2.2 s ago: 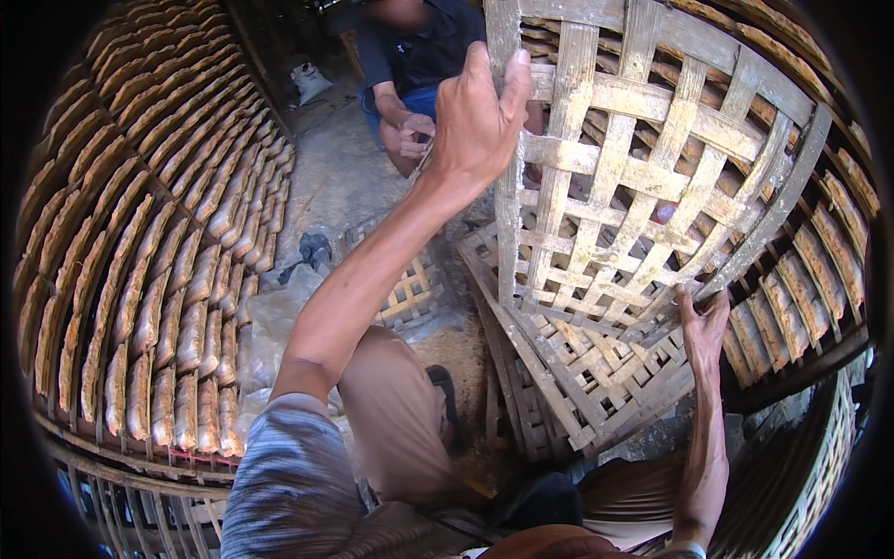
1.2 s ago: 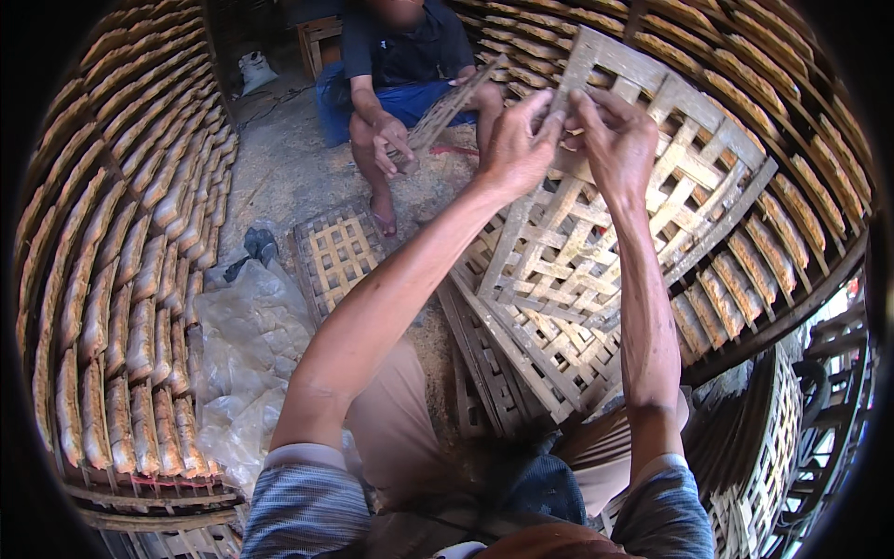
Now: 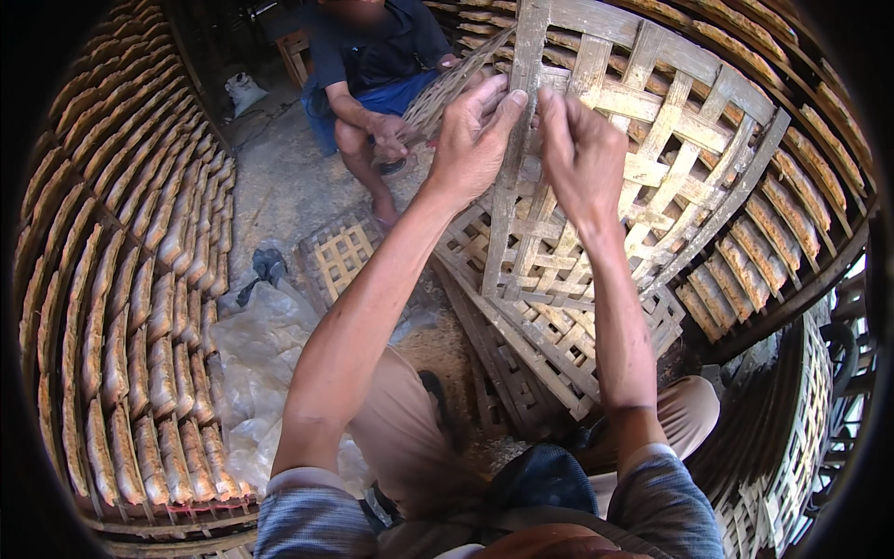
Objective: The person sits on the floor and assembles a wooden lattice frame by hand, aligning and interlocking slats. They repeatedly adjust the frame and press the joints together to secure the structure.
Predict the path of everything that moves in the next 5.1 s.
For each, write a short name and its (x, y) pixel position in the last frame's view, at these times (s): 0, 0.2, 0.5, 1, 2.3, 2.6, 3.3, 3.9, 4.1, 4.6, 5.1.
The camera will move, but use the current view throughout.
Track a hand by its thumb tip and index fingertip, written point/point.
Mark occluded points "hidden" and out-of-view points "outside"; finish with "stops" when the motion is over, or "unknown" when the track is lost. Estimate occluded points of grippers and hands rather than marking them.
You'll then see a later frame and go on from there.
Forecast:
right hand: (546, 95)/(546, 118) (532, 118)/(543, 103) (542, 106)/(534, 104) (539, 124)/(542, 126) (537, 105)/(532, 103) (533, 128)/(535, 123) (535, 126)/(527, 121) (542, 121)/(539, 115) (548, 119)/(542, 119) (525, 166)/(525, 159) (526, 167)/(520, 164)

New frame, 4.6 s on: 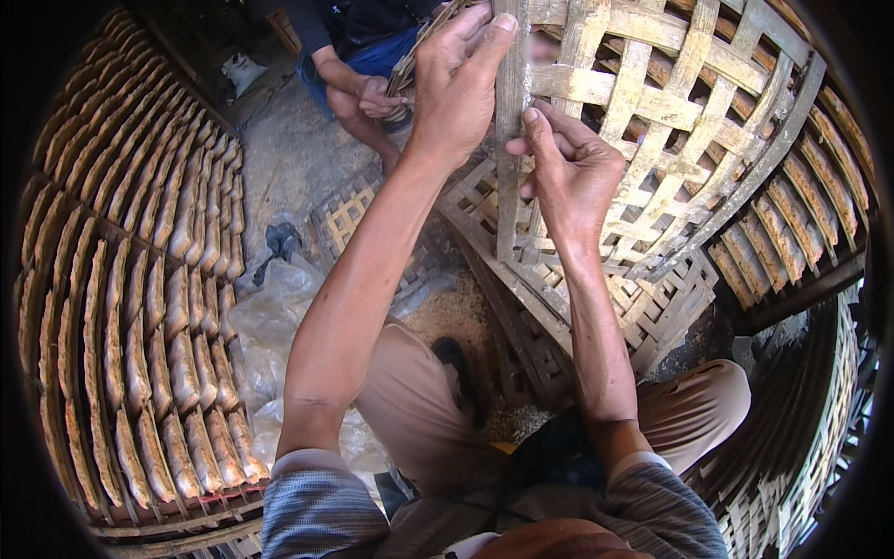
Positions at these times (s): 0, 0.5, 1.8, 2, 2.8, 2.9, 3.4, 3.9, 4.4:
right hand: (533, 114)/(533, 106) (534, 115)/(527, 112) (521, 114)/(524, 99) (528, 111)/(528, 100) (530, 131)/(525, 131) (535, 132)/(527, 131) (537, 127)/(534, 127) (527, 115)/(529, 101) (539, 132)/(544, 137)

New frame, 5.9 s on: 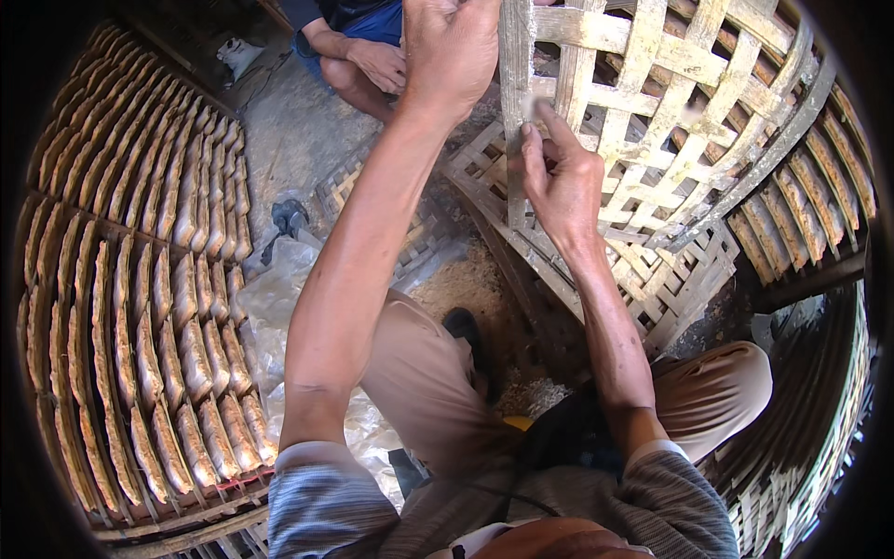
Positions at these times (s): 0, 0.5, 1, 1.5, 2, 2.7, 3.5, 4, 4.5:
right hand: (529, 136)/(531, 120) (541, 132)/(532, 125) (538, 137)/(541, 137) (538, 132)/(540, 138) (543, 118)/(544, 127) (533, 100)/(526, 98) (540, 79)/(533, 70) (561, 69)/(562, 93) (536, 70)/(531, 64)

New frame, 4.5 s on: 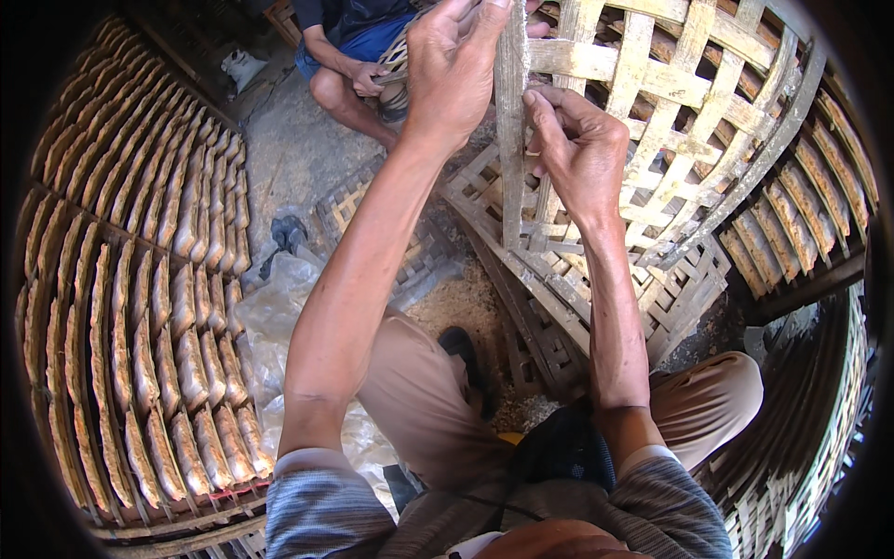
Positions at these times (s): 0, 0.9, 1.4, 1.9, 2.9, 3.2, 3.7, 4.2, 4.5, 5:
woven bamboo lattice tray: (651, 89) (660, 94) (667, 89) (668, 95) (668, 92) (666, 84) (669, 100) (662, 89) (663, 93) (653, 89)
left hand: (505, 0)/outside (512, 1)/outside (514, 3)/outside (516, 5)/(528, 9) (516, 8)/(529, 6) (511, 12)/outside (501, 0)/outside (505, 2)/outside (500, 0)/outside outside
right hand: (531, 101)/(527, 95) (551, 54)/(564, 53) (542, 30)/(540, 20) (544, 27)/(544, 20) outside outside outside (682, 56)/(677, 61) (551, 56)/(544, 30) (549, 117)/(552, 123)

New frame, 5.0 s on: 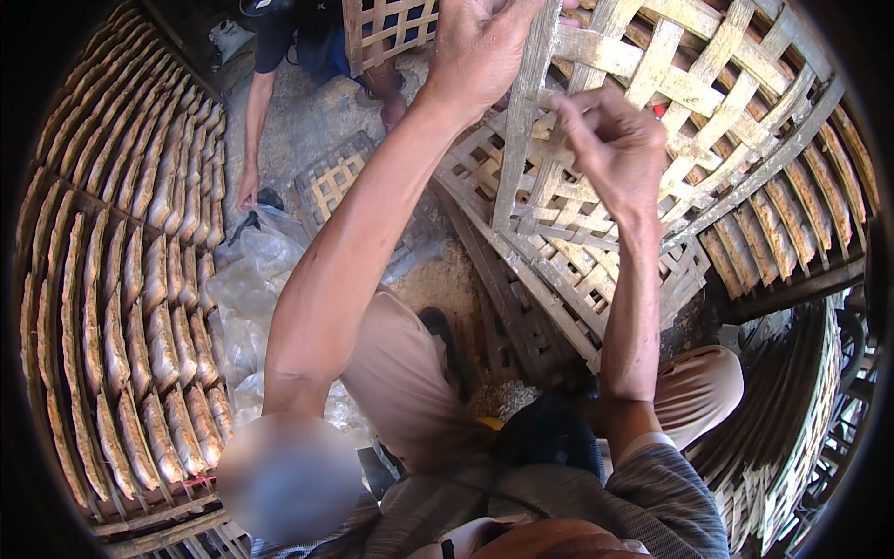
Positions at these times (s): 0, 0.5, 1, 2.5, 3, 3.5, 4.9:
woven bamboo lattice tray: (665, 89) (664, 90) (661, 95) (640, 129) (622, 165) (630, 177) (631, 173)
right hand: (559, 102)/(558, 109) (535, 123)/(534, 116) (550, 116)/(555, 123) (529, 178)/(534, 165) (520, 172)/(518, 163) (531, 199)/(531, 196) (561, 181)/(557, 179)

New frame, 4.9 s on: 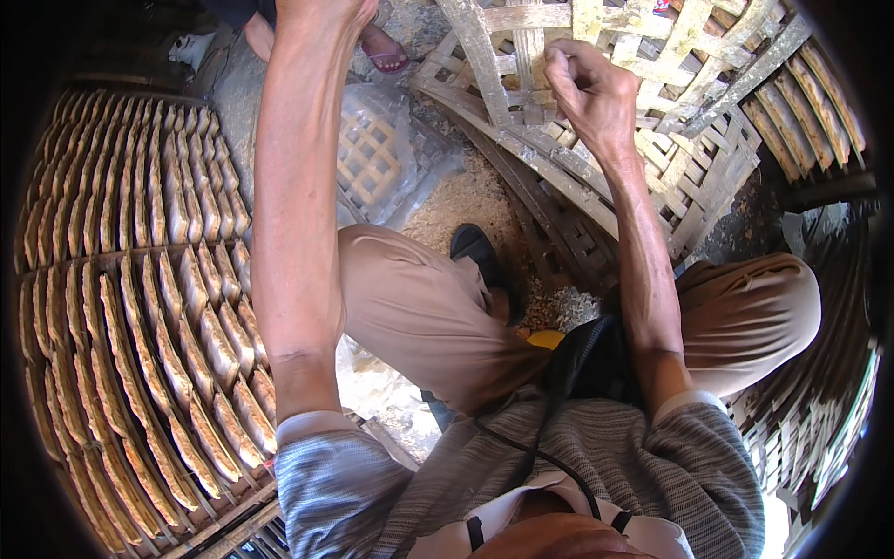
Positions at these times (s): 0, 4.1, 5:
woven bamboo lattice tray: (631, 20) (630, 30) (593, 45)
right hand: (557, 53)/(552, 53) (562, 111)/(567, 113) unknown

